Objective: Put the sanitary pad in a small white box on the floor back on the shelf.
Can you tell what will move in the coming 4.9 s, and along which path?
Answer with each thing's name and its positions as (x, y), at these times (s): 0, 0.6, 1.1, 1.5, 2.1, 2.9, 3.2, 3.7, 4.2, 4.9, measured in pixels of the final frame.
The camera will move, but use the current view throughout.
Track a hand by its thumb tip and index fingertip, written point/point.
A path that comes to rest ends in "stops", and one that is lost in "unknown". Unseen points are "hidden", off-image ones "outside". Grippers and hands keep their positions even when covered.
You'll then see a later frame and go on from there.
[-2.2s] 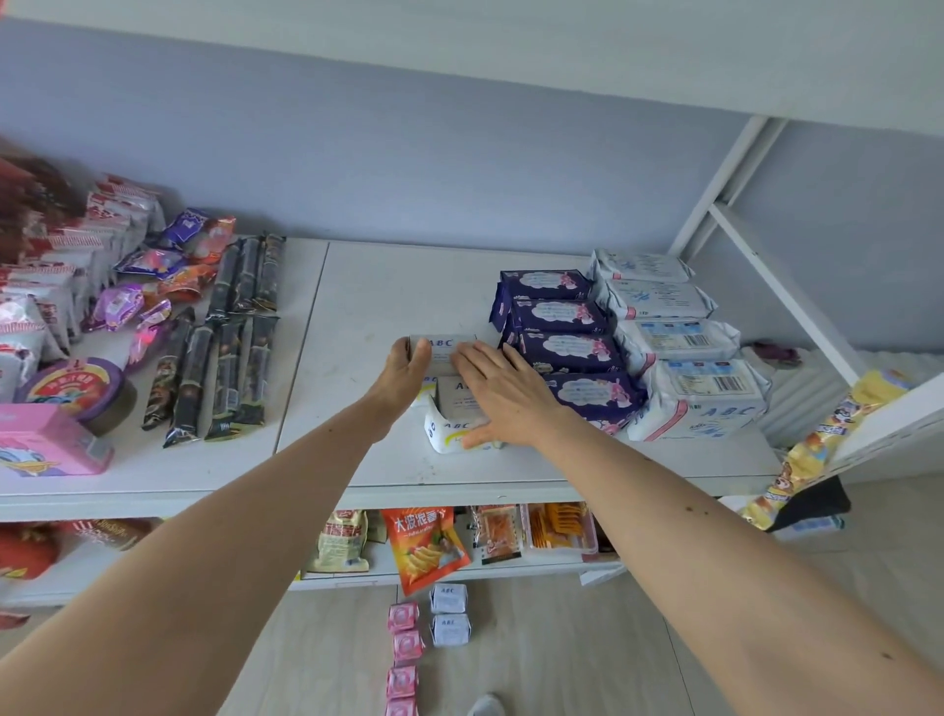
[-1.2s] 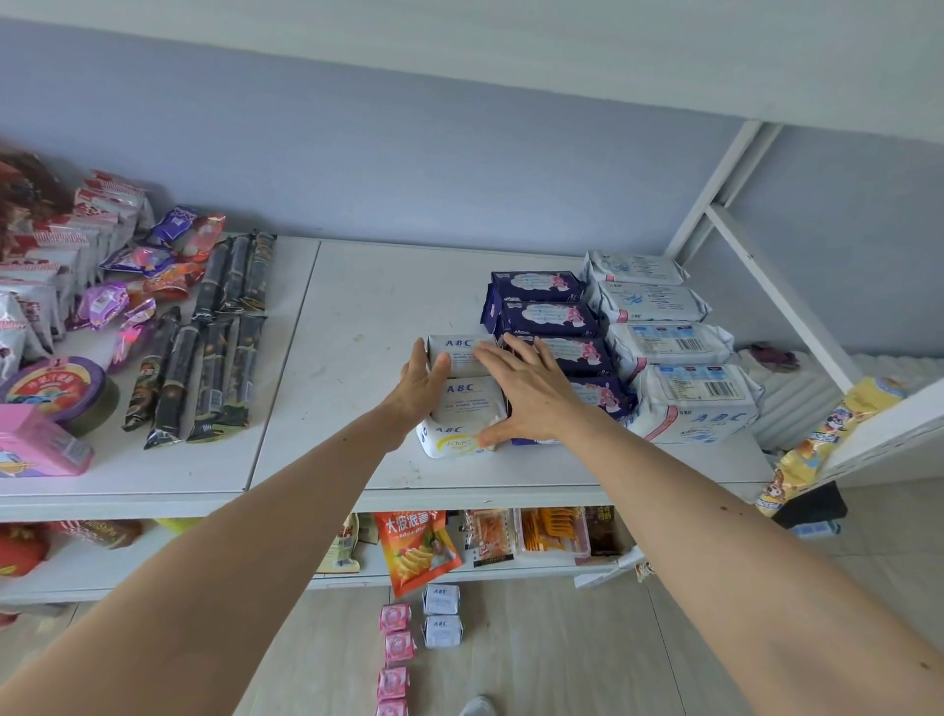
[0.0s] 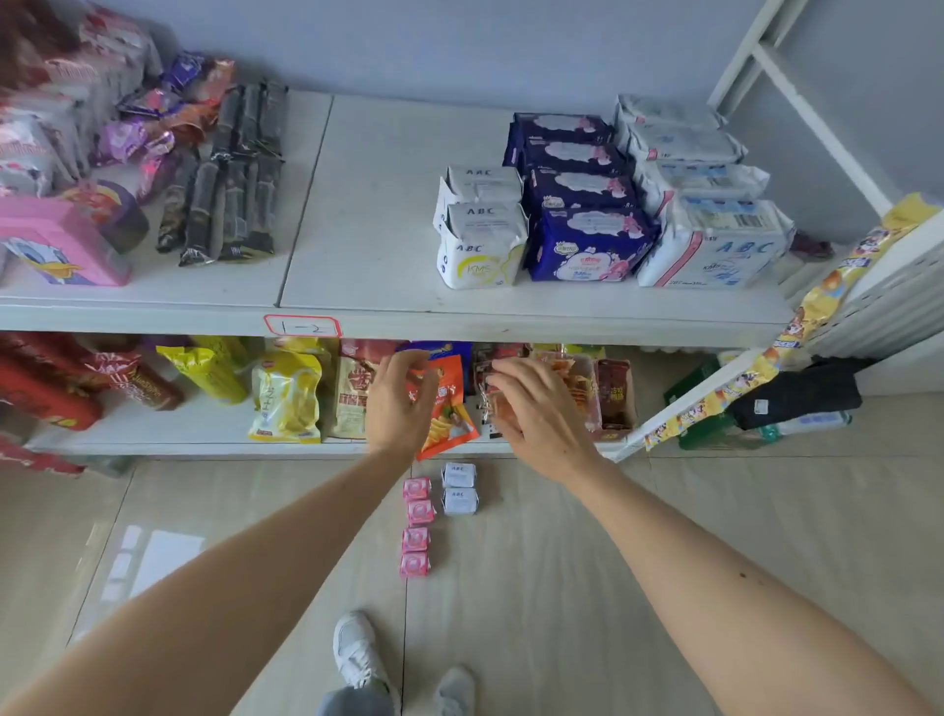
small white ABC sanitary pad pack: (460, 500) (460, 500) (460, 500) (460, 503) (469, 524) (495, 529) (494, 503) (457, 345) (353, 187) (382, 178)
small white ABC sanitary pad pack: (459, 475) (459, 475) (459, 475) (461, 476) (461, 478) (476, 486) (465, 446) (411, 261) (303, 122) (342, 134)
left hand: (430, 369)/(431, 361) (391, 514)/(391, 506) (435, 510)/(435, 504) (453, 481)/(455, 467) (452, 484)/(465, 469) (473, 496)/(478, 468) (455, 462)/(468, 420) (398, 277)/(382, 198) (294, 138)/(276, 101) (345, 150)/(310, 122)
right hand: (494, 413)/(493, 377) (457, 535)/(452, 513) (461, 529)/(461, 506) (467, 515)/(467, 493) (478, 536)/(477, 512) (512, 548)/(507, 501) (514, 528)/(515, 453) (483, 367)/(479, 270) (379, 194)/(360, 124) (409, 175)/(379, 123)

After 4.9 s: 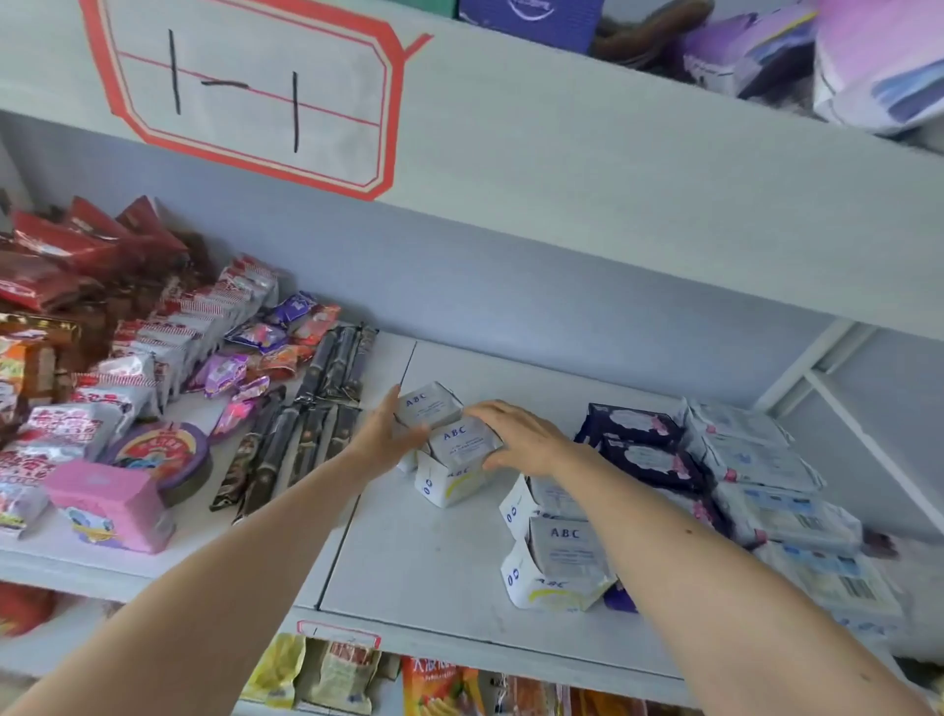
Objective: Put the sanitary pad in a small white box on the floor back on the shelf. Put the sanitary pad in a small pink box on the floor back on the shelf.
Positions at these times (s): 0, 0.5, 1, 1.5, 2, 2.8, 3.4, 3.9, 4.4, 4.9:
small white ABC sanitary pad pack: (457, 459) (456, 471) (471, 459) (493, 454) (543, 444) (557, 450) stops
small white ABC sanitary pad pack: (426, 409) (422, 404) (460, 391) (482, 391) (536, 400) (556, 409) stops
left hand: (428, 429)/(398, 391) (426, 413)/(401, 404) (460, 388)/(439, 378) (466, 405)/(474, 397) (527, 411)/(539, 408) (546, 426)/(551, 425) (525, 450)/(501, 434) (512, 565)/(502, 530) outside outside
right hand: (486, 464)/(465, 409) (446, 434)/(438, 399) (470, 413)/(473, 389) (483, 408)/(478, 384) (534, 418)/(531, 395) (559, 424)/(559, 405) (594, 478)/(598, 458) (625, 597)/(616, 569) outside outside

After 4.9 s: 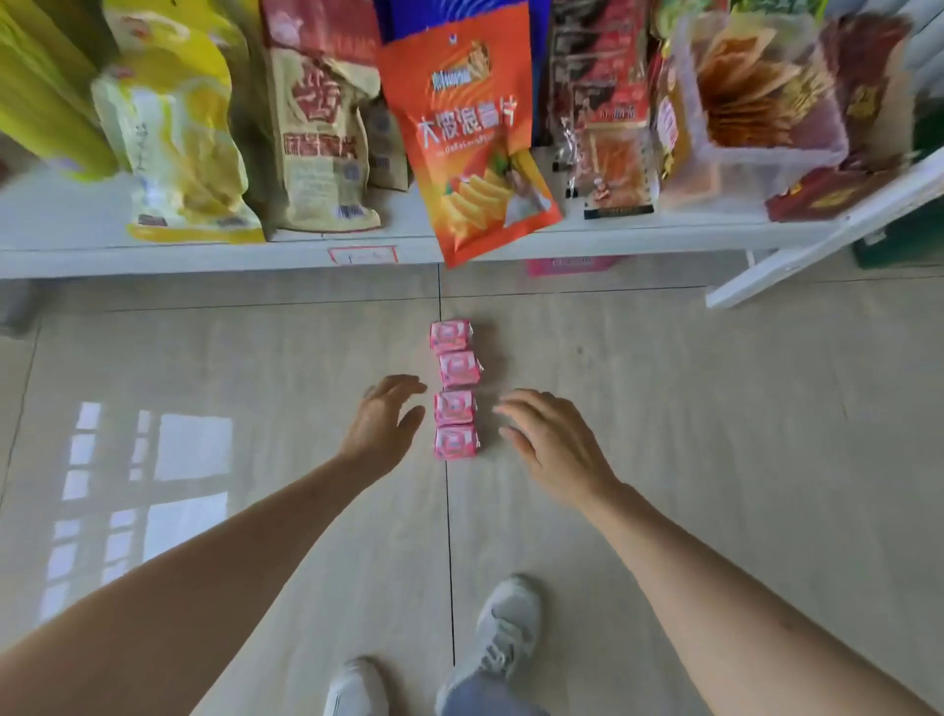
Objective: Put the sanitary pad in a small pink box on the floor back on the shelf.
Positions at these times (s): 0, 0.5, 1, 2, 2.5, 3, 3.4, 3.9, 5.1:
small pink sanitary pad pack: (456, 441) (456, 441) (463, 452) (407, 512) hidden hidden hidden hidden hidden
small pink sanitary pad pack: (454, 407) (455, 409) (446, 413) (315, 355) hidden hidden hidden hidden hidden
left hand: (415, 409)/(422, 390) (450, 417)/(457, 405) (441, 431)/(451, 404) (298, 391)/(330, 305) unknown
right hand: (506, 426)/(499, 410) (471, 473)/(462, 435) (474, 475)/(485, 441) (495, 543)/(442, 393) unknown

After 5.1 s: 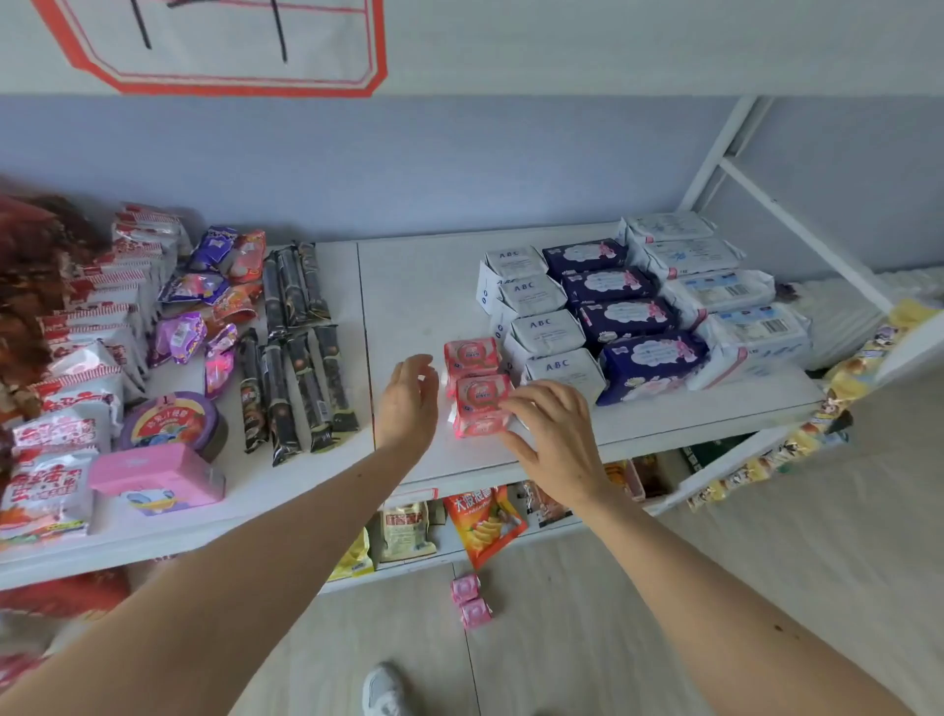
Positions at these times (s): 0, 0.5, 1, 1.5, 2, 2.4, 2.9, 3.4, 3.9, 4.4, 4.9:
small pink sanitary pad pack: (475, 613) (475, 613) (475, 613) (475, 613) (479, 618) (494, 623) (507, 648) (541, 695) (497, 582) (424, 339) (436, 303)
small pink sanitary pad pack: (466, 589) (466, 589) (466, 589) (466, 589) (466, 593) (466, 593) (477, 620) (495, 645) (431, 504) (356, 320) (376, 307)
left hand: (428, 370)/(430, 358) (484, 504)/(482, 479) (470, 602)/(469, 586) (464, 617)/(462, 597) (459, 613)/(464, 584) (461, 599)/(467, 584) (469, 625)/(475, 602) (482, 646)/(505, 619) (421, 516)/(420, 452) (364, 326)/(343, 288) (378, 314)/(357, 285)
right hand: (501, 427)/(505, 405) (574, 540)/(570, 524) (533, 600)/(529, 587) (488, 629)/(488, 607) (481, 629)/(480, 606) (496, 634)/(493, 605) (512, 664)/(503, 625) (551, 702)/(526, 625) (507, 581)/(485, 487) (442, 348)/(413, 299) (446, 316)/(436, 288)

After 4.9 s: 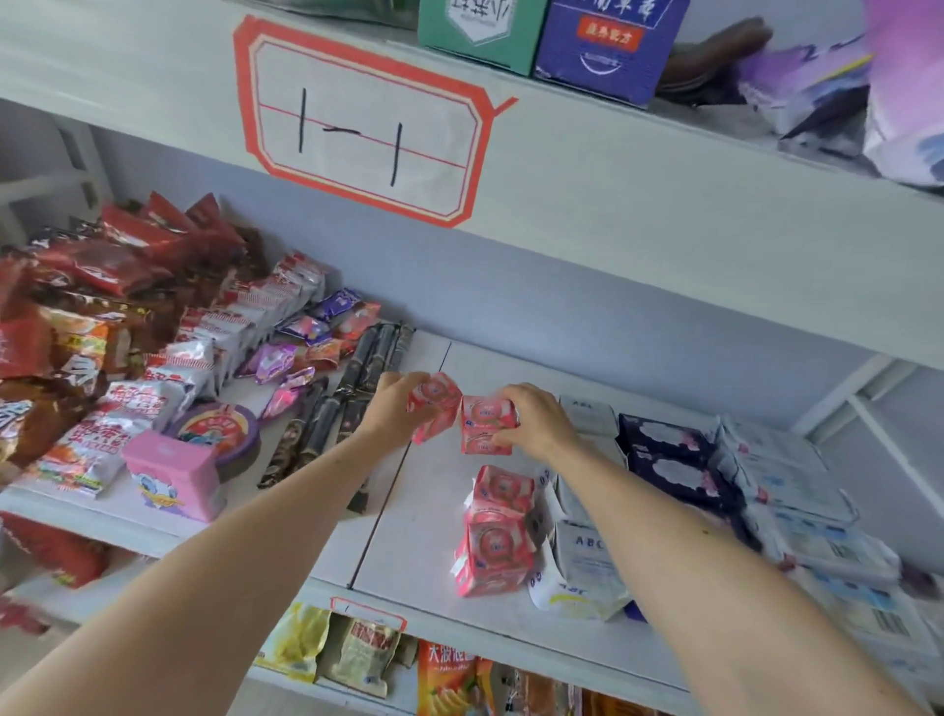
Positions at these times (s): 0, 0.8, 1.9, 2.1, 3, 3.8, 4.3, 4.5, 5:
small pink sanitary pad pack: (488, 424) (491, 446) (517, 450) (517, 450) (517, 450) (517, 450) hidden hidden hidden
small pink sanitary pad pack: (434, 404) (467, 413) (518, 417) stops
left hand: (434, 411)/(428, 378) (468, 399)/(453, 388) (484, 431)/(458, 429) (480, 463)/(461, 461) (488, 500)/(494, 486) (579, 436)/(580, 399) (590, 452)/(592, 417) (585, 451)/(593, 420) (594, 441)/(598, 409)
right hand: (495, 440)/(497, 409) (533, 440)/(492, 429) (551, 454)/(534, 440) (547, 460)/(532, 444) (570, 482)/(558, 464) (601, 517)/(621, 480) (613, 520)/(626, 480) (612, 520)/(624, 480) (606, 517)/(623, 479)

